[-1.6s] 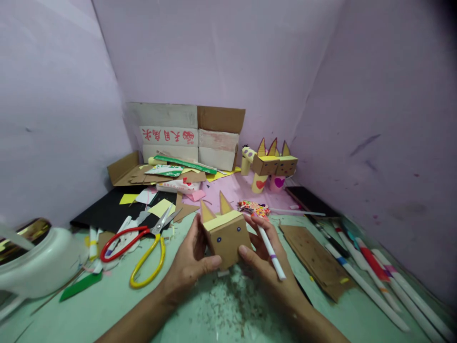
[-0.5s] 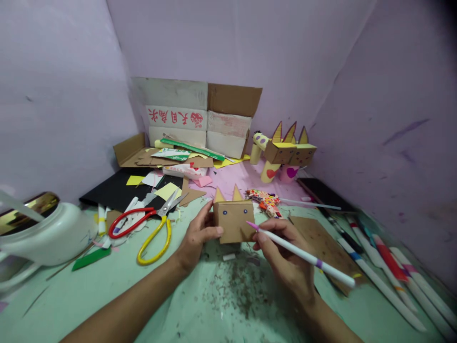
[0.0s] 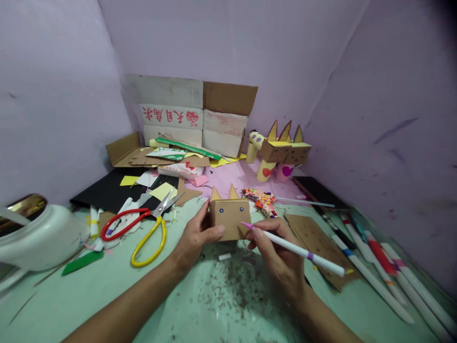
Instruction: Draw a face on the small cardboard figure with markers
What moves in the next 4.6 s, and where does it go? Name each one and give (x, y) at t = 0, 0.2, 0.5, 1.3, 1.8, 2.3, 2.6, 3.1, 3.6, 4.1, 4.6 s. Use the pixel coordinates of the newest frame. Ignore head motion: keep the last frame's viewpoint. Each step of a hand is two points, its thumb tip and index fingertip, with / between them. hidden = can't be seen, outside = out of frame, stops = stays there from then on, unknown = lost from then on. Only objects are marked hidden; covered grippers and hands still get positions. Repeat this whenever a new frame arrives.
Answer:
white marker cap: (329, 266) (334, 269) (341, 270) (338, 266) (329, 270) (325, 272) (323, 273) (327, 267) (326, 266) stops
left hand: (225, 226)/(220, 199) (225, 226)/(217, 200) (224, 227)/(216, 199) (227, 232)/(218, 199) stops
right hand: (254, 230)/(253, 233) (256, 231)/(256, 235) (261, 231)/(261, 240) (258, 232)/(258, 242) (253, 232)/(252, 239) (252, 233)/(251, 239) (251, 235)/(250, 239) (253, 235)/(253, 244) (252, 232)/(251, 239) stops

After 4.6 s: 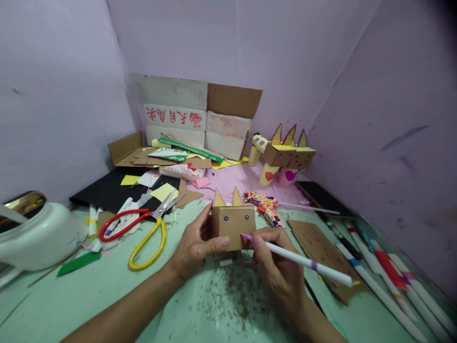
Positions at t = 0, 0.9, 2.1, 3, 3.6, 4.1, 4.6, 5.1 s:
white double-ended pink and purple marker: (296, 258) (296, 258) (299, 276) (296, 268) (298, 267) (295, 273) (292, 281) (300, 276)
white marker cap: (335, 274) (335, 274) (338, 303) (334, 290) (339, 289) (334, 299) (329, 312) (342, 303)
right hand: (255, 238)/(254, 246) (256, 238)/(254, 247) (259, 248)/(259, 252) (257, 246)/(259, 251) (259, 245)/(262, 252) (256, 249)/(258, 252) (254, 252)/(257, 257) (259, 250)/(261, 254)

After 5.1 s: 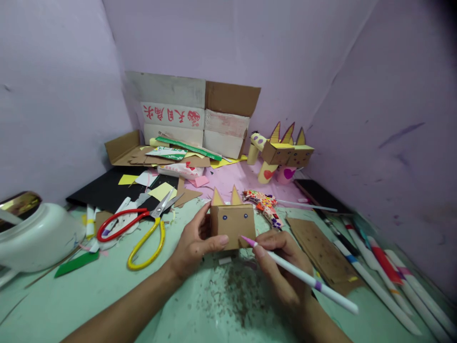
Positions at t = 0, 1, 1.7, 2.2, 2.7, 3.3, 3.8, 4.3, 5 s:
white double-ended pink and purple marker: (298, 273) (293, 272) (297, 272) (296, 272) (296, 274) (296, 278) (294, 279) (294, 276) (306, 267)
white marker cap: (340, 299) (332, 297) (337, 298) (335, 296) (336, 301) (335, 308) (333, 309) (332, 305) (346, 295)
right hand: (258, 248)/(260, 252) (254, 246)/(257, 250) (258, 244)/(260, 250) (256, 245)/(259, 251) (256, 246)/(258, 253) (254, 249)/(257, 254) (253, 250)/(257, 254) (253, 248)/(256, 254) (269, 240)/(268, 239)

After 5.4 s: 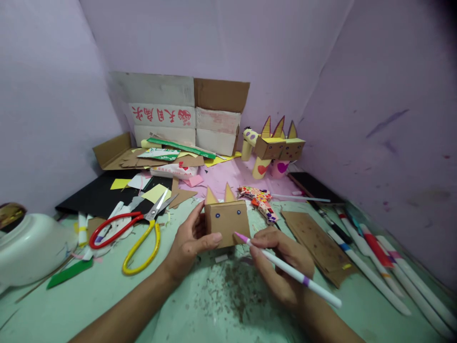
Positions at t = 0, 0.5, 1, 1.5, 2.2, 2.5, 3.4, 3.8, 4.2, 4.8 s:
white double-ended pink and purple marker: (287, 269) (282, 274) (277, 283) (280, 283) (304, 246) (308, 240) (293, 231) (292, 235) stops
white marker cap: (325, 294) (316, 304) (308, 316) (313, 317) (339, 275) (345, 266) (328, 236) (328, 243) stops
right hand: (254, 246)/(253, 248) (252, 250)/(250, 251) (250, 255)/(246, 256) (251, 254)/(247, 254) (273, 224)/(271, 221) (272, 219)/(270, 212) (255, 226)/(250, 229) (253, 228)/(250, 228) stops

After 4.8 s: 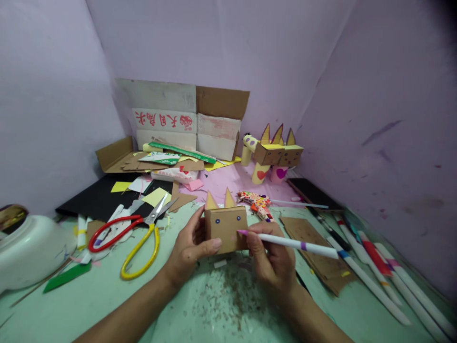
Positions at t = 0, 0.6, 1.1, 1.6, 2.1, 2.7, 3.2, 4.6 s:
small cardboard animal head with pointed ears: (226, 229) (226, 229) (227, 228) (226, 231) (219, 224) (209, 215) stops
white double-ended pink and purple marker: (288, 243) (288, 242) (291, 244) (292, 242) (282, 225) (245, 294) (272, 226) (261, 247)
white marker cap: (220, 264) (220, 264) (220, 264) (220, 264) (220, 264) (220, 264) (224, 265) (245, 266)
white marker cap: (323, 251) (323, 251) (326, 255) (327, 249) (307, 222) (228, 238) (291, 209) (275, 226)
right hand: (252, 235)/(248, 236) (250, 233)/(246, 233) (252, 232)/(250, 235) (255, 231)/(251, 235) (258, 220)/(254, 224) (247, 314)/(247, 319) (257, 227)/(254, 237) (241, 240)/(239, 269)

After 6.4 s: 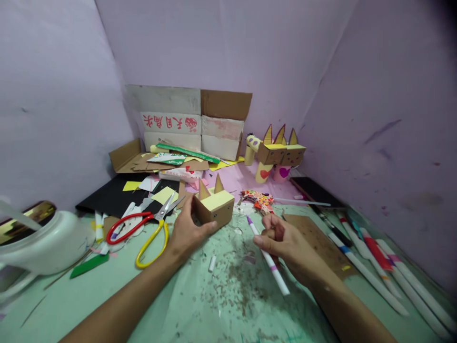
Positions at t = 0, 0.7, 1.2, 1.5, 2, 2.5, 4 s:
small cardboard animal head with pointed ears: (214, 207) (234, 231) stops
white double-ended pink and purple marker: (268, 255) (311, 243) (311, 259) (312, 254) (305, 252) stops
white marker cap: (282, 285) (353, 257) (351, 282) (353, 273) (345, 269) (346, 275) (342, 270)
left hand: (216, 221)/(195, 192) (222, 229)/(216, 212) (222, 228)/(213, 211) stops
right hand: (251, 235)/(265, 231) (298, 230)/(275, 223) (266, 234)/(269, 234) (266, 233)/(265, 235) (263, 235)/(264, 239) (268, 234)/(266, 245) (267, 234)/(265, 247)

